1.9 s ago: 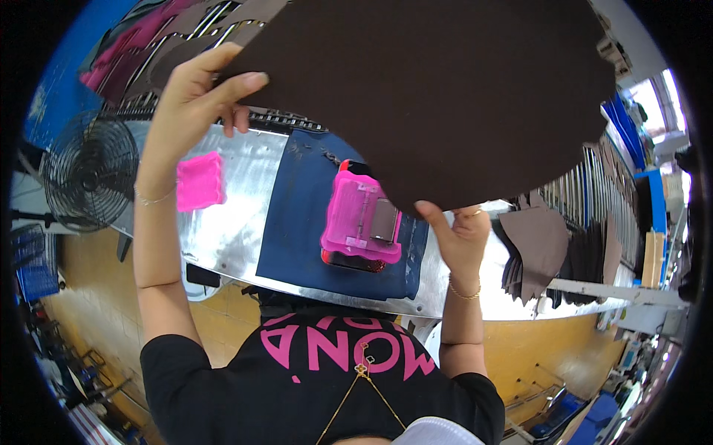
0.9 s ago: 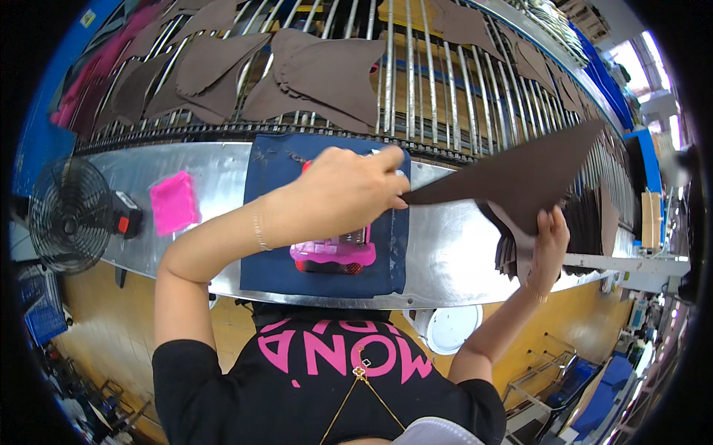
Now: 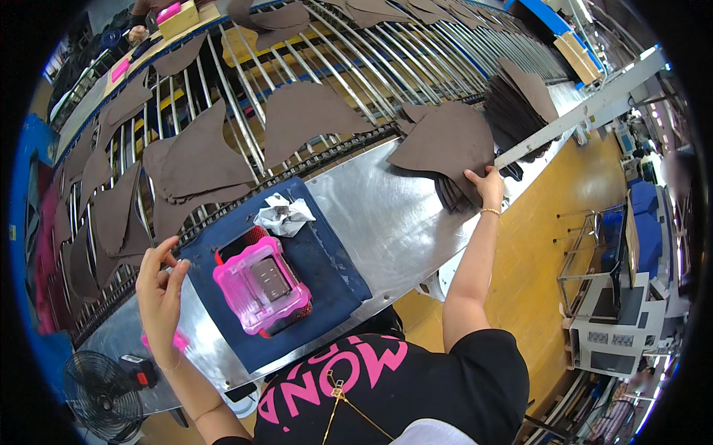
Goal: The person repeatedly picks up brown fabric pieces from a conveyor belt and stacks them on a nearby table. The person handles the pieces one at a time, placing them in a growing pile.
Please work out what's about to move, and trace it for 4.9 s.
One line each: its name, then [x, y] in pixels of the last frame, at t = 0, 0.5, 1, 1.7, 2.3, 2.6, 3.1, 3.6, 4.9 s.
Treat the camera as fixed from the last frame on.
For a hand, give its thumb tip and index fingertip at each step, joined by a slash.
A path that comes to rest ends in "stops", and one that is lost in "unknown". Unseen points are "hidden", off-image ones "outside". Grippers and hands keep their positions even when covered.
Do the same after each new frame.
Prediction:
brown scalloped fabric piece: [448, 142] [328, 84] [176, 196] [351, 250] [322, 104] [268, 111] [232, 167] stops
brown scalloped fabric piece: hidden hidden [453, 138] [453, 138] [453, 138] [453, 138] [453, 138] [456, 130] [304, 257]
left hand: [185, 264]/[175, 240] [195, 238]/[174, 211] [110, 330]/[108, 319] [244, 287]/[242, 279] [190, 225]/[172, 197] [155, 280]/[136, 259] [158, 278]/[140, 255] [175, 272]/[160, 248] [215, 294]/[212, 292]
right hand: [466, 174]/[487, 167] [453, 108]/[443, 93] [266, 258]/[263, 247] [405, 237]/[402, 229] [388, 107]/[395, 112] [294, 120]/[299, 111] [421, 123]/[431, 117] [487, 147]/[497, 142] [371, 242]/[363, 230]

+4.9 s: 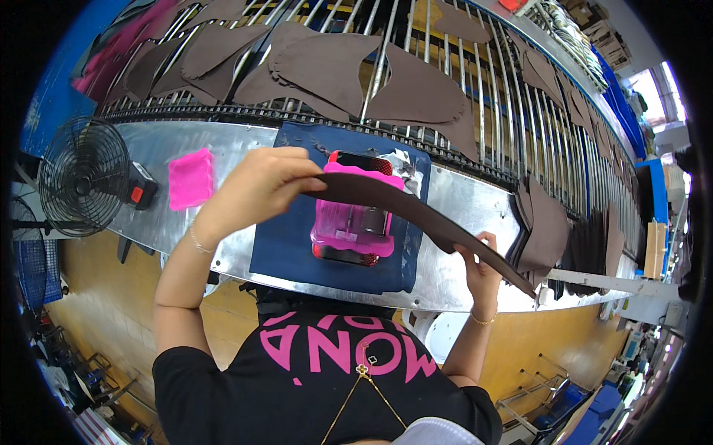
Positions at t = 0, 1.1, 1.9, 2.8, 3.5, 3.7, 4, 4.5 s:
brown scalloped fabric piece: [429, 220] [431, 69] [394, 73] stops
brown scalloped fabric piece: [545, 226] [545, 226] [545, 225] [387, 66] [432, 204] [485, 232] [530, 131] outside
left hand: [315, 183]/[313, 179] [387, 4]/outside [323, 94]/[324, 55] [231, 95]/[239, 97] [304, 180]/[306, 175] [357, 200]/[356, 192] [375, 161]/[381, 138] [220, 121]/[219, 106]
right hand: [455, 252]/[458, 238] [438, 101]/[442, 100] [530, 248]/[537, 266] [429, 189]/[435, 163] [452, 242]/[458, 231] [485, 265]/[493, 255] [569, 223]/[565, 229] outside

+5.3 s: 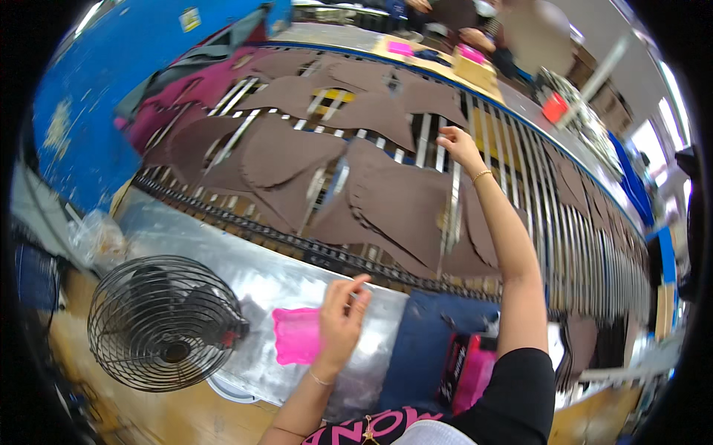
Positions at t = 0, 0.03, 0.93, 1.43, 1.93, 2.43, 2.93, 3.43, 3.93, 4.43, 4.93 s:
brown scalloped fabric piece: [580, 340] [580, 340] [578, 341] [625, 267] [543, 308] [514, 349] [567, 373] [588, 253] [485, 229] [477, 220] [477, 220]
left hand: [372, 293]/[371, 276] [370, 292]/[369, 276] [394, 296]/[387, 273] [510, 306]/[504, 277] [410, 342]/[404, 322] [431, 359]/[429, 357] [525, 373]/[529, 369] [575, 231]/[568, 219] [466, 226]/[446, 208] [470, 249]/[456, 217] [484, 277]/[474, 247]
right hand: [445, 143]/[448, 134] [450, 149]/[451, 140] [573, 369]/[581, 376] [626, 341]/[633, 332] [512, 358]/[519, 350] [526, 370]/[527, 367] [578, 388]/[578, 387] [610, 344]/[615, 337] [563, 373]/[569, 380] [563, 366]/[571, 373] [564, 366]/[573, 374]

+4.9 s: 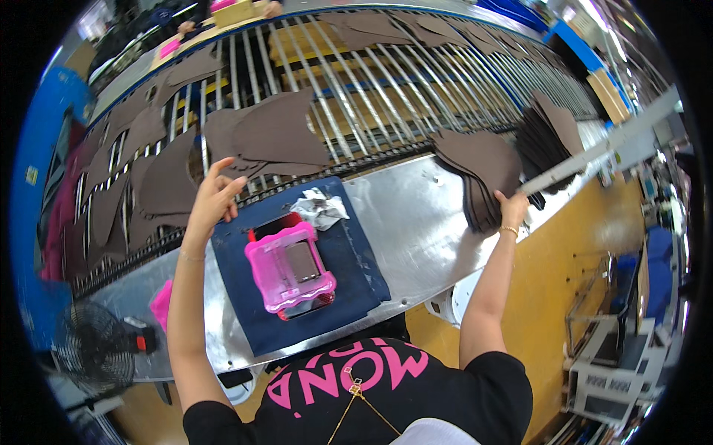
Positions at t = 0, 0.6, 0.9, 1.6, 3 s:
brown scalloped fabric piece: [486, 159] [321, 107] [234, 165] [343, 244] [257, 223]
left hand: [243, 179]/[233, 162] [243, 186]/[236, 157] [135, 262]/[133, 254] [283, 258]/[278, 248] [249, 278]/[247, 265]
right hand: [496, 192]/[516, 194] [431, 153]/[424, 144] [307, 239]/[304, 226] [431, 236]/[432, 226] [415, 189]/[407, 179]

